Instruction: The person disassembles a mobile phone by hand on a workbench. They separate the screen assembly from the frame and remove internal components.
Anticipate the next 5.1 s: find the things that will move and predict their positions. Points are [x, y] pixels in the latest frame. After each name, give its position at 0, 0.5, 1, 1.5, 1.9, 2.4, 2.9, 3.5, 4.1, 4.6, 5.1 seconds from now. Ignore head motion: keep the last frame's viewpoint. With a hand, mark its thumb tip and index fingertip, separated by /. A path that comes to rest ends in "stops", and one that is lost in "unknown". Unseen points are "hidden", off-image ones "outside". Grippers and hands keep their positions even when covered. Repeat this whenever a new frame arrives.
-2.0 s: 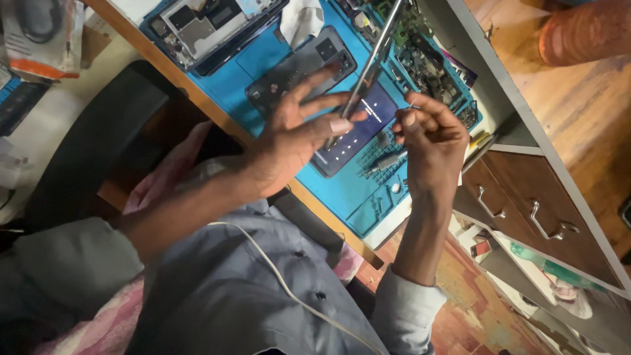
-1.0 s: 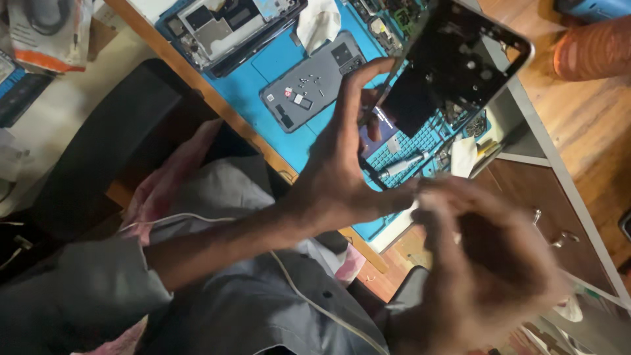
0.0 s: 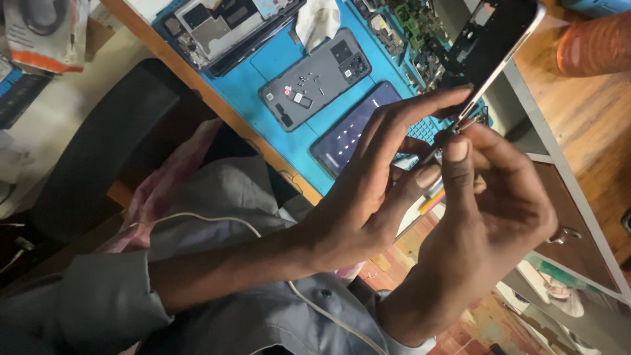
phone mid-frame with silver edge: [461, 104] [458, 118] [436, 102] [456, 97] [456, 86] [444, 122] [457, 143] [458, 148] [456, 153] [450, 160] [460, 163]
short silver side button: [460, 126] [470, 119] [464, 117] [463, 115] [457, 107] [470, 128] [469, 155] hidden hidden [463, 177] [477, 178]
left hand: [436, 171]/[445, 105] [439, 173]/[465, 93] [444, 191]/[428, 81] [423, 153]/[437, 94] [425, 160]/[438, 92] [468, 172]/[434, 5] [458, 188]/[468, 28] [506, 176]/outside [456, 179]/[475, 57] [458, 165]/[465, 81] [518, 167]/[544, 42]
right hand: [452, 138]/[471, 128] [467, 140]/[463, 128] [456, 134]/[468, 118] [458, 134]/[458, 125] [458, 132]/[449, 112] [471, 157]/[465, 134] [469, 188]/[467, 157] [450, 182]/[461, 159] [461, 181]/[457, 165] [460, 201]/[459, 180] [466, 208]/[465, 189]

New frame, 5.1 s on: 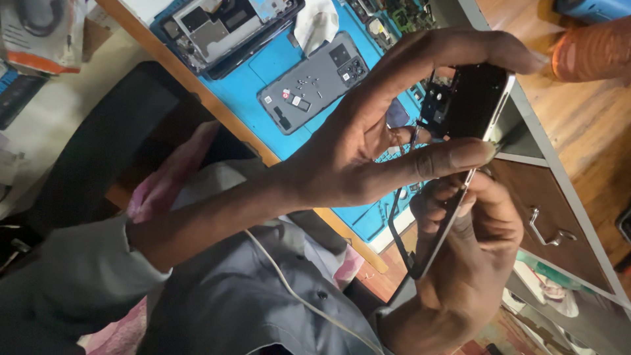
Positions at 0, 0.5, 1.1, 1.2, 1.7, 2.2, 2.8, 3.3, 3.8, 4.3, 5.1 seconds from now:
phone mid-frame with silver edge: [452, 163] [453, 162] [449, 151] [450, 151] [453, 151] [451, 151] stops
short silver side button: [469, 177] [466, 183] [462, 177] [466, 172] [465, 173] [467, 173] [466, 173] [456, 176] [454, 176] [454, 176] hidden
left hand: [506, 166]/[528, 44] [511, 157]/[537, 36] [509, 152]/[538, 35] [510, 153]/[539, 36] [505, 148]/[538, 38] [501, 148]/[533, 40] [475, 144]/[501, 52] [459, 150]/[484, 64] [457, 153]/[483, 72] [454, 155]/[489, 68] [464, 119]/[463, 62]
right hand: [459, 207]/[458, 188] [467, 207]/[455, 188] [462, 216]/[464, 176] [455, 213]/[468, 174] [454, 208]/[471, 175] [455, 204]/[475, 175] [452, 205]/[476, 172] [463, 207]/[451, 171] [458, 201]/[451, 174] [456, 198]/[458, 174] [410, 207]/[443, 170]

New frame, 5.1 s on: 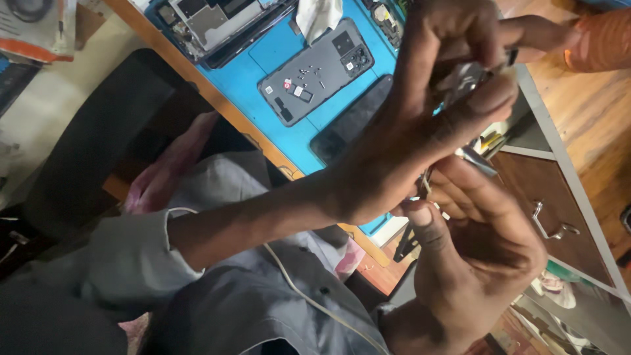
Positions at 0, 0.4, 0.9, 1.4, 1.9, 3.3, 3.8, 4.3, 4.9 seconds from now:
phone mid-frame with silver edge: [458, 143] [464, 150] [489, 164] [482, 159] [464, 174] [460, 163] [449, 160] [445, 165] [452, 152]
long thin silver button strip: hidden [421, 209] [455, 239] hidden hidden [442, 222] hidden hidden hidden
left hand: [481, 111]/[479, 50] [498, 73]/outside [514, 74]/[510, 4] [495, 69]/[499, 11] [467, 62]/[482, 22] [446, 50]/[478, 50] [441, 52]/[477, 62] [428, 55]/[467, 76] [382, 104]/[417, 121]
right hand: [417, 202]/[452, 165] [403, 210]/[441, 171] [421, 227]/[444, 191] [438, 229]/[444, 201] [521, 240]/[518, 187] [430, 236]/[461, 180] [524, 217]/[467, 153] [477, 191]/[463, 177] [484, 176]/[474, 163]

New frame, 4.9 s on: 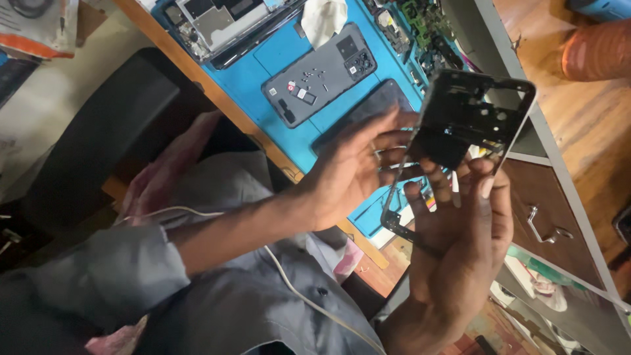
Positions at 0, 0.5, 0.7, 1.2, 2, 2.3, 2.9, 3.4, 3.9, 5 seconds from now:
phone mid-frame with silver edge: [456, 158] [456, 163] [449, 163] [446, 164] [440, 169] [445, 158] [448, 171] [477, 177] [495, 183] [500, 200]
long thin silver button strip: hidden hidden hidden hidden hidden hidden hidden [427, 185] [448, 183] [439, 201]
left hand: [388, 109]/[421, 127] [326, 89]/[357, 45] [344, 94]/[358, 59] [382, 146]/[403, 106] [422, 131]/[449, 60] [431, 152]/[465, 77] [426, 116]/[409, 18] [436, 73]/[509, 91] [453, 118]/[508, 122] [447, 176]/[450, 166]
right hand: [487, 183]/[477, 170] [473, 185]/[473, 171] [466, 183]/[462, 170] [469, 187]/[462, 166] [449, 178]/[468, 154] [415, 178]/[455, 159] [439, 181]/[459, 173] [424, 204]/[444, 204] [441, 216]/[455, 212] [403, 276]/[451, 217]

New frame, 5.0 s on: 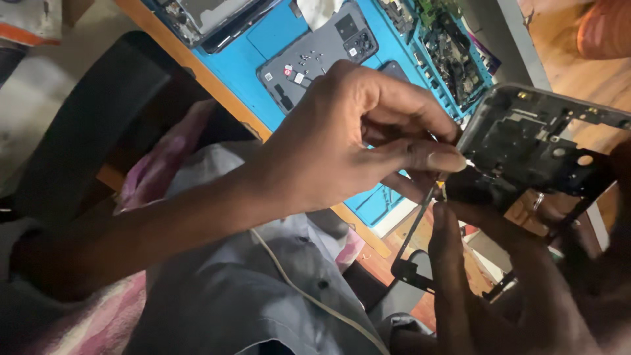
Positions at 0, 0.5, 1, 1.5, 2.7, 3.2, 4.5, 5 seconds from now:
phone mid-frame with silver edge: [508, 187] [526, 187] [540, 194] [569, 199] [561, 210] [525, 217] [544, 228] [541, 228]
long thin silver button strip: [443, 190] [480, 203] [481, 191] [483, 188] hidden [516, 165] hidden hidden
left hand: [450, 162]/[454, 152] [448, 160]/[470, 138] [468, 176]/[480, 157] [469, 193]/[478, 160] [473, 178]/[500, 144] [488, 182]/[508, 150] [514, 206]/[537, 170] [494, 205]/[542, 160]
right hand: [406, 269]/[456, 208] [454, 221]/[490, 210] [462, 220]/[488, 209] [470, 208]/[492, 204] [555, 224]/outside [581, 193]/[598, 167] [599, 220]/[624, 189] [600, 226]/[615, 192]

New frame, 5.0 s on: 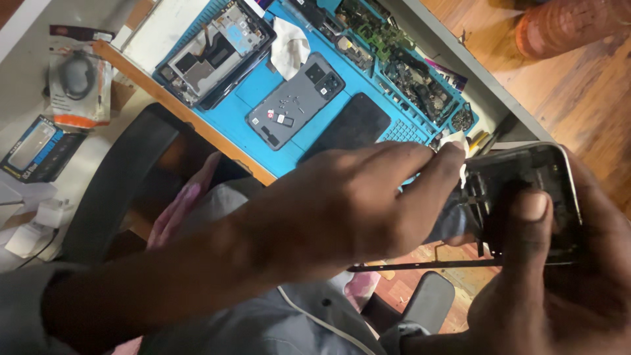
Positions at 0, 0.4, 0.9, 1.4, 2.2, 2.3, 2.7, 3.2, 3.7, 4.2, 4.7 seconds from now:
phone mid-frame with silver edge: [478, 211] [477, 214] [472, 211] [481, 211] [474, 219] [474, 219] [474, 220] [474, 222] [480, 223] stops
long thin silver button strip: hidden hidden hidden hidden hidden hidden hidden [457, 176] [442, 179] hidden hidden
left hand: [429, 195]/[451, 146] [439, 202]/[451, 175] [441, 192]/[455, 164] [435, 200]/[453, 163] [444, 214]/[457, 158] [448, 201]/[458, 153] [449, 194]/[457, 156] [445, 191]/[452, 163] [448, 192]/[452, 166] [449, 207]/[457, 170] [453, 199]/[461, 167]
right hand: [533, 201]/[552, 167] [528, 199]/[562, 164] [487, 195]/[572, 155] [458, 186]/[544, 146] [464, 178]/[557, 149] [466, 178]/[558, 149] [469, 179]/[564, 148] [461, 183]/[558, 145] [465, 182]/[569, 151] [467, 184]/[568, 149] [464, 190]/[568, 145]

